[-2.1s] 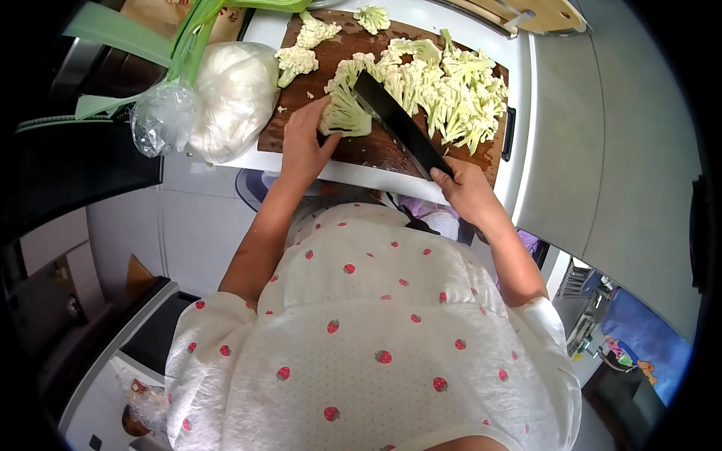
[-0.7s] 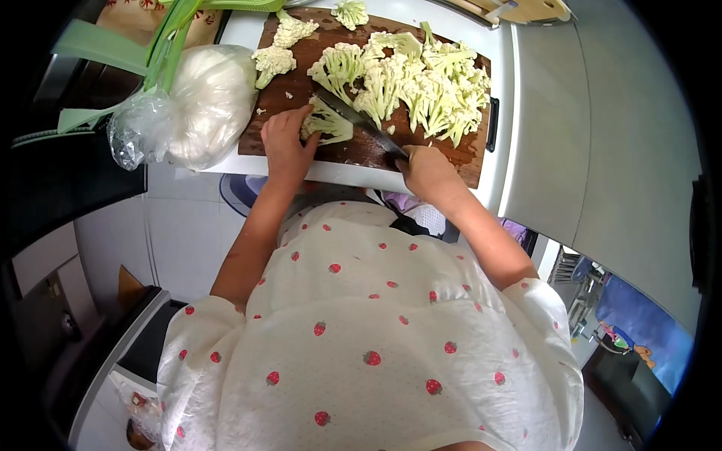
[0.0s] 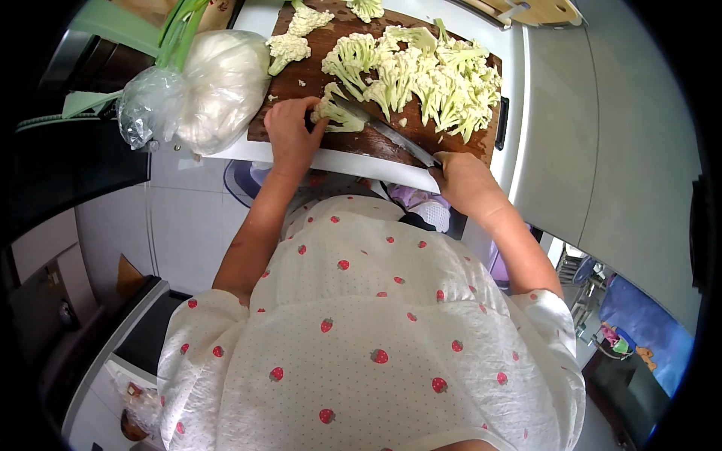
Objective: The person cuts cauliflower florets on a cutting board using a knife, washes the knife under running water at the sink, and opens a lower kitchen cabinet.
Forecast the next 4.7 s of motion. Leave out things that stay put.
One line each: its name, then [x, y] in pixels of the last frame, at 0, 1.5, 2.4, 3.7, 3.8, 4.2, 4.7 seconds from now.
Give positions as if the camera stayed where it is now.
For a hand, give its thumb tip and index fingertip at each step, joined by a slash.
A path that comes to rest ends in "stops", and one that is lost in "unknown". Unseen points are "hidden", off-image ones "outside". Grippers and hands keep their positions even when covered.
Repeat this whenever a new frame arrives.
black cleaver knife: [389, 133] [369, 126] [385, 127] [447, 116] [448, 121] [428, 118] [455, 124]
left hand: [324, 121]/[316, 102] [317, 118]/[310, 109] [319, 130]/[319, 117] [374, 43]/[360, 26] [365, 32]/[358, 21] [320, 36]/[312, 36] [410, 30]/[411, 13]
right hand: [433, 172]/[437, 167] [394, 156]/[402, 157] [427, 172]/[437, 176] [458, 176]/[464, 185] [459, 177]/[465, 186] [449, 173]/[455, 180] [468, 184]/[466, 183]

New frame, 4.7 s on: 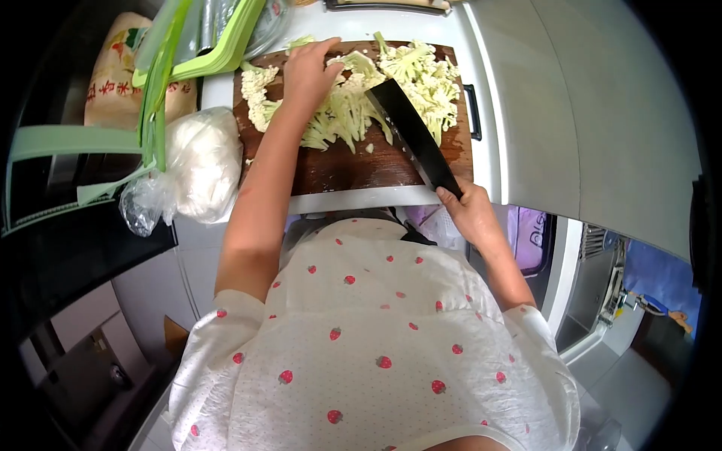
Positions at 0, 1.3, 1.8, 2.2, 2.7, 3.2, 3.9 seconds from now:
black cleaver knife: [412, 135] [366, 149] [359, 149] [342, 157] [331, 141] [344, 153] [340, 154]
broad cauliflower floret: [344, 62] [301, 157] [318, 149] [319, 158] [319, 155] [320, 160] [319, 163]
left hand: [340, 61]/[336, 44] [300, 170]/[282, 149] [326, 172]/[314, 154] [328, 178]/[315, 163] [327, 175]/[319, 163] [325, 182]/[313, 169] [324, 190]/[309, 173]
right hand: [440, 191]/[442, 189] [407, 186]/[414, 187] [406, 187]/[413, 186] [396, 181]/[404, 179] [378, 171]/[384, 168] [397, 178]/[406, 174] [389, 187]/[401, 186]

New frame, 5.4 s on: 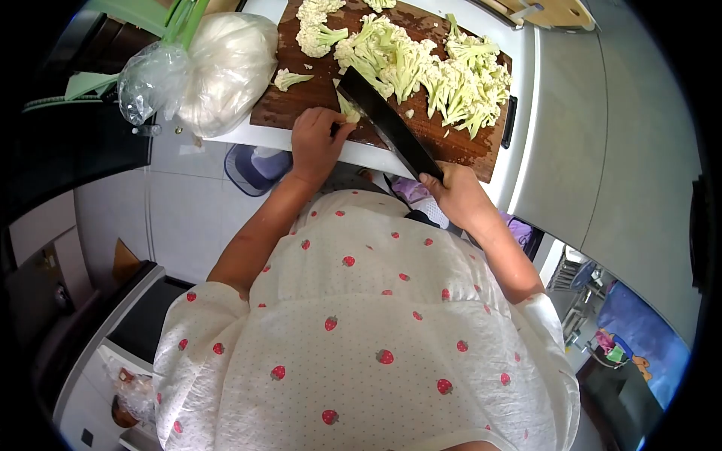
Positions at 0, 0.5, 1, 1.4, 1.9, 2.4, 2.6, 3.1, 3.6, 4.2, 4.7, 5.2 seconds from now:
black cleaver knife: [388, 122] [382, 118] [360, 111] [387, 132] [406, 136] [452, 121] [466, 125] [499, 148] [482, 124] [371, 113] [397, 101] [393, 102]
small cauliflower sprig: [290, 79] [290, 79] [290, 79] [286, 77] [299, 74] [301, 66] [341, 56] hidden hidden hidden hidden hidden
long-stemmed cauliflower floret: hidden hidden hidden hidden hidden hidden hidden hidden [384, 15] [285, 113] [335, 92] [353, 93]
left hand: [350, 126]/[341, 120] [346, 128]/[339, 123] [347, 129]/[341, 124] [302, 100]/[291, 74] [308, 79]/[310, 71] [298, 69]/[302, 57] [344, 59]/[351, 49] [468, 54]/[464, 40] [401, 4]/[396, 3] [279, 96]/[271, 82] [333, 86]/[311, 69] [349, 115]/[345, 102]
right hand: [423, 177]/[426, 175] [421, 164]/[427, 167] [400, 155]/[407, 151] [429, 170]/[435, 170] [440, 181]/[442, 181] [463, 180]/[463, 190] [470, 184]/[467, 194] [487, 197]/[485, 216] [482, 179]/[479, 193] [413, 153]/[417, 152] [423, 152]/[426, 158] [428, 152]/[432, 156]

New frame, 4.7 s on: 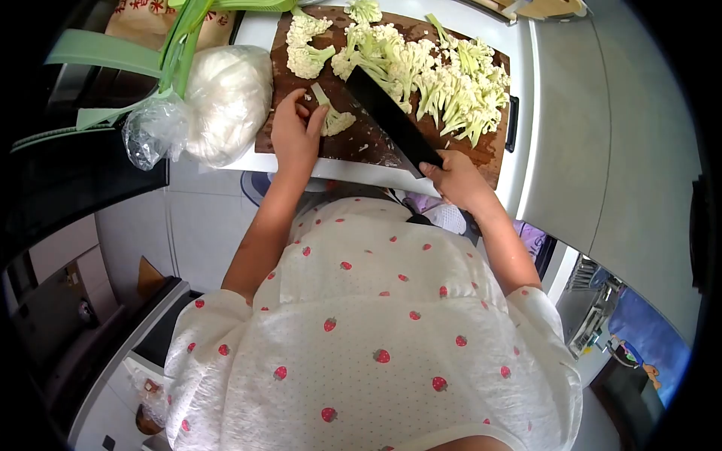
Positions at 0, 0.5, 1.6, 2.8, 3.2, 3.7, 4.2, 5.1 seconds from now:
black cleaver knife: [391, 118] [385, 122] [393, 148] [377, 141] [375, 121] [379, 137] [380, 130] [368, 124]
long-stemmed cauliflower floret: [332, 115] [349, 114] [365, 108] hidden hidden hidden hidden hidden
round cauliflower floret: [308, 60] [308, 60] [314, 56] [318, 115] [316, 130] [323, 122] stops
left hand: [327, 111]/[305, 96] [347, 137]/[341, 125] [317, 69]/[305, 50] [320, 136]/[308, 119] [309, 148]/[304, 133] [308, 142]/[307, 127] [309, 137]/[306, 119] [306, 138]/[307, 128]
right hand: [421, 168]/[426, 173] [423, 169]/[429, 172] [436, 188]/[443, 185] [426, 178]/[428, 170] [413, 166]/[416, 164] [424, 178]/[432, 180] [420, 177]/[429, 178] [408, 167]/[415, 168]

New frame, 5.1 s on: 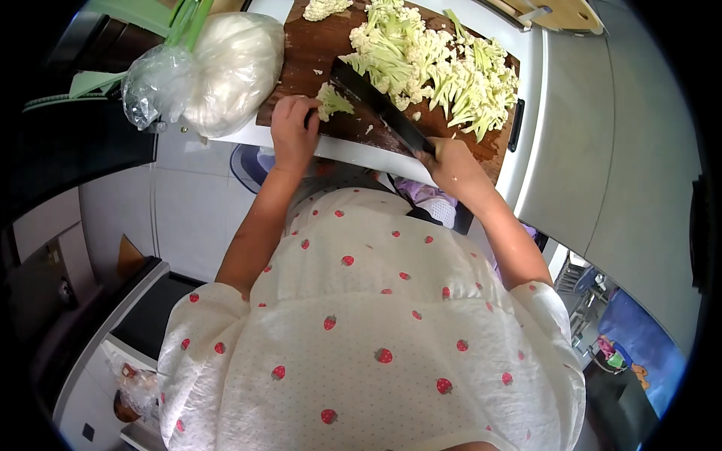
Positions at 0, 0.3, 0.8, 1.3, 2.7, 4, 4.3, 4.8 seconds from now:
black cleaver knife: [380, 106] [387, 121] [382, 117] [426, 103] [399, 103] [389, 116] [371, 114] [379, 94]
round cauliflower floret: [332, 101] [334, 102] [333, 100] [348, 68] hidden hidden hidden hidden
short cauliflower floret: outside outside outside outside [334, 83] [340, 95] [335, 94] [345, 101]
left hand: [313, 113]/[317, 103] [321, 118]/[319, 105] [320, 112]/[316, 104] [331, 65]/[325, 56] [322, 94]/[328, 78] [337, 110]/[331, 101] [332, 114]/[327, 103] [330, 106]/[337, 85]
right hand: [418, 153]/[423, 155] [426, 168]/[433, 167] [428, 165]/[433, 166] [450, 167]/[460, 174] [425, 155]/[434, 166] [431, 168]/[434, 167] [415, 156]/[416, 154] [413, 147]/[416, 147]

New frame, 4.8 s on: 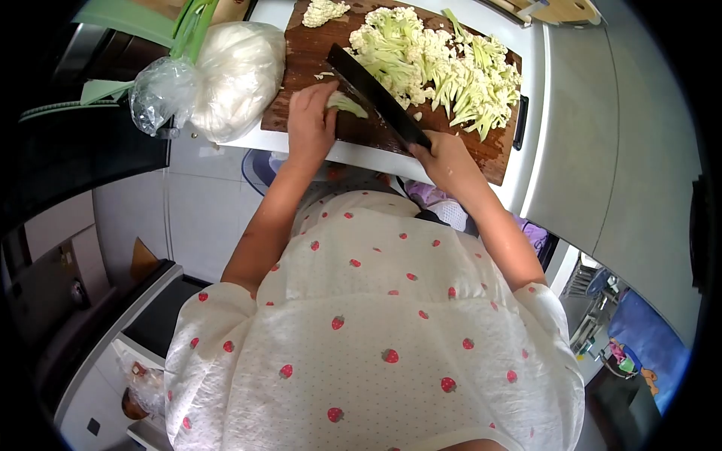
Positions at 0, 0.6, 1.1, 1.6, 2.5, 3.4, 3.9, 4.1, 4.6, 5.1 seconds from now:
black cleaver knife: [377, 96] [401, 129] [386, 125] [387, 113] [494, 145] [393, 86] [392, 106] [383, 99] [364, 96] [379, 95]
fan-shaped cauliflower floret: [324, 11] [324, 11] [324, 11] [324, 11] [333, 5] [328, 93] [347, 99] stops
left hand: [330, 109]/[335, 88] [332, 99]/[327, 88] [331, 104]/[324, 98] [329, 114]/[318, 90] [349, 13]/outside [318, 113]/[304, 89] [351, 116]/[335, 101] [349, 116]/[336, 105] [351, 119]/[338, 110] [340, 117]/[330, 110]
right hand: [412, 147]/[417, 147] [443, 173]/[445, 169] [434, 168]/[437, 161] [433, 161]/[431, 153] [488, 205]/[488, 213] [421, 132]/[426, 143] [432, 156]/[435, 158] [424, 146]/[430, 148] [412, 140]/[414, 139] [415, 148]/[423, 149]

